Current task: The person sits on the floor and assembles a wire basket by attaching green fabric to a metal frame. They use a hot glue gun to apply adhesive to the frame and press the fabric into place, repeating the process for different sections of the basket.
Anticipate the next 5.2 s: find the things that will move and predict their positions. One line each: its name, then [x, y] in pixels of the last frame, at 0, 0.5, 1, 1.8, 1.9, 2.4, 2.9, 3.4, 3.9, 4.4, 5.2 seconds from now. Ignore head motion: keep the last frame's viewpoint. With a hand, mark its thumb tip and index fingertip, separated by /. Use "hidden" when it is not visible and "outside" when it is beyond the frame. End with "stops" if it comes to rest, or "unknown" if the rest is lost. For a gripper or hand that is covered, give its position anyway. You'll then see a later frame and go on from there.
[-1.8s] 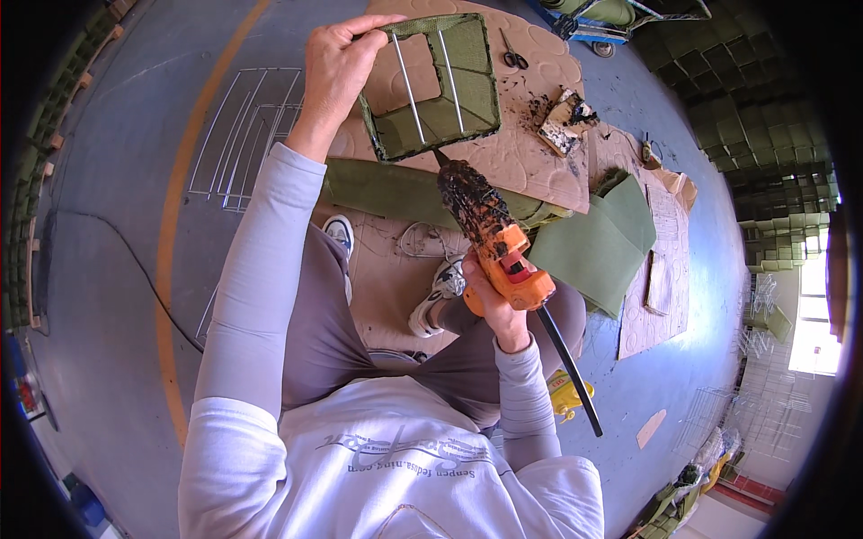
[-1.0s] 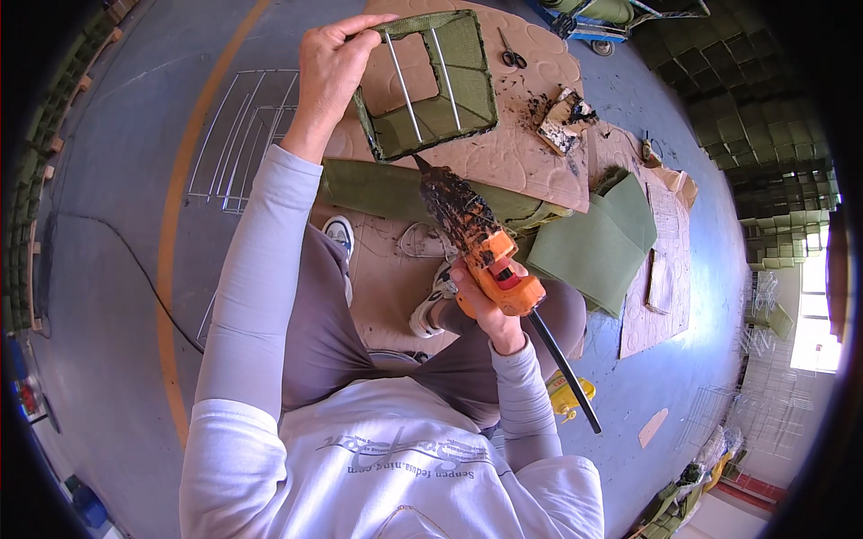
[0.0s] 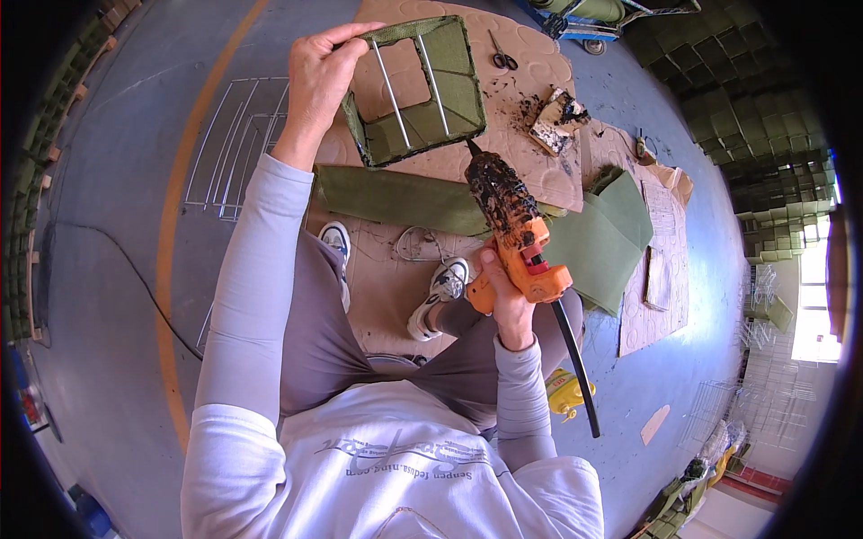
green fabric-covered wire basket: [413, 90] [409, 94] [424, 58] [423, 70] stops
orange hot glue gun: [520, 240] [531, 240] [601, 206] [534, 156] [538, 165] [549, 174] [558, 177] stops
square green fabric sheet: hidden hidden hidden hidden hidden hidden [503, 274] [503, 274] [491, 277] [503, 277] [520, 280]
left hand: [359, 45]/[378, 30] [359, 47]/[381, 30] [378, 1]/outside [274, 72]/[282, 66] [245, 114]/[252, 105] [240, 157]/[207, 146] [214, 136]/[192, 121] [283, 137]/[281, 121] [281, 175]/[279, 159] [300, 173]/[297, 158] [307, 162]/[305, 148]
right hand: [479, 255]/[488, 242] [492, 251]/[502, 236] [573, 207]/[568, 188] [536, 144]/[525, 141] [549, 152]/[539, 150] [551, 172]/[533, 178] [542, 287]/[540, 284] [507, 300]/[515, 301] [489, 300]/[498, 304] [481, 304]/[502, 302] [517, 313]/[517, 314]

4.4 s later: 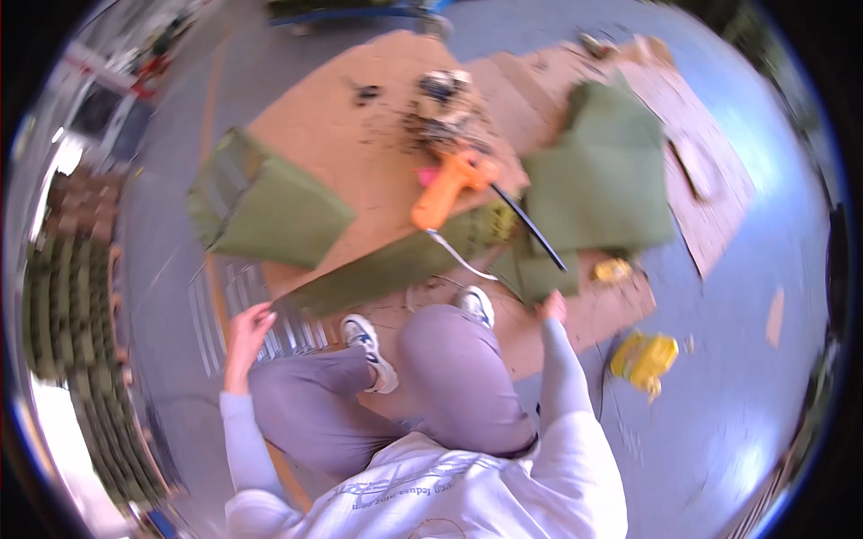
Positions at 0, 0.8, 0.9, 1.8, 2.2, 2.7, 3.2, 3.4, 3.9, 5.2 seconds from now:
square green fabric sheet: [537, 269] [538, 274] [539, 278] [513, 312] [524, 267] [502, 225] [370, 214] [346, 225] [348, 232] [217, 183]
square green fabric sheet: hidden hidden hidden hidden [511, 306] [494, 275] [567, 302] [601, 271] [550, 281] hidden
left hand: [271, 316]/[266, 304] [269, 307]/[266, 294] [270, 308]/[268, 294] [490, 277]/[507, 241] [484, 230]/[485, 219] [444, 218]/[458, 215] [294, 231]/[306, 220] [286, 258]/[294, 252] [287, 261]/[295, 255] [145, 232]/[136, 212]
right hand: [531, 306]/[552, 292] [554, 306]/[557, 306] [558, 313]/[560, 312] [556, 305]/[571, 306] [586, 299]/[576, 252] [505, 284]/[519, 268] [585, 316]/[585, 313] [595, 292]/[596, 284] [530, 309]/[531, 303] [229, 143]/[218, 119]

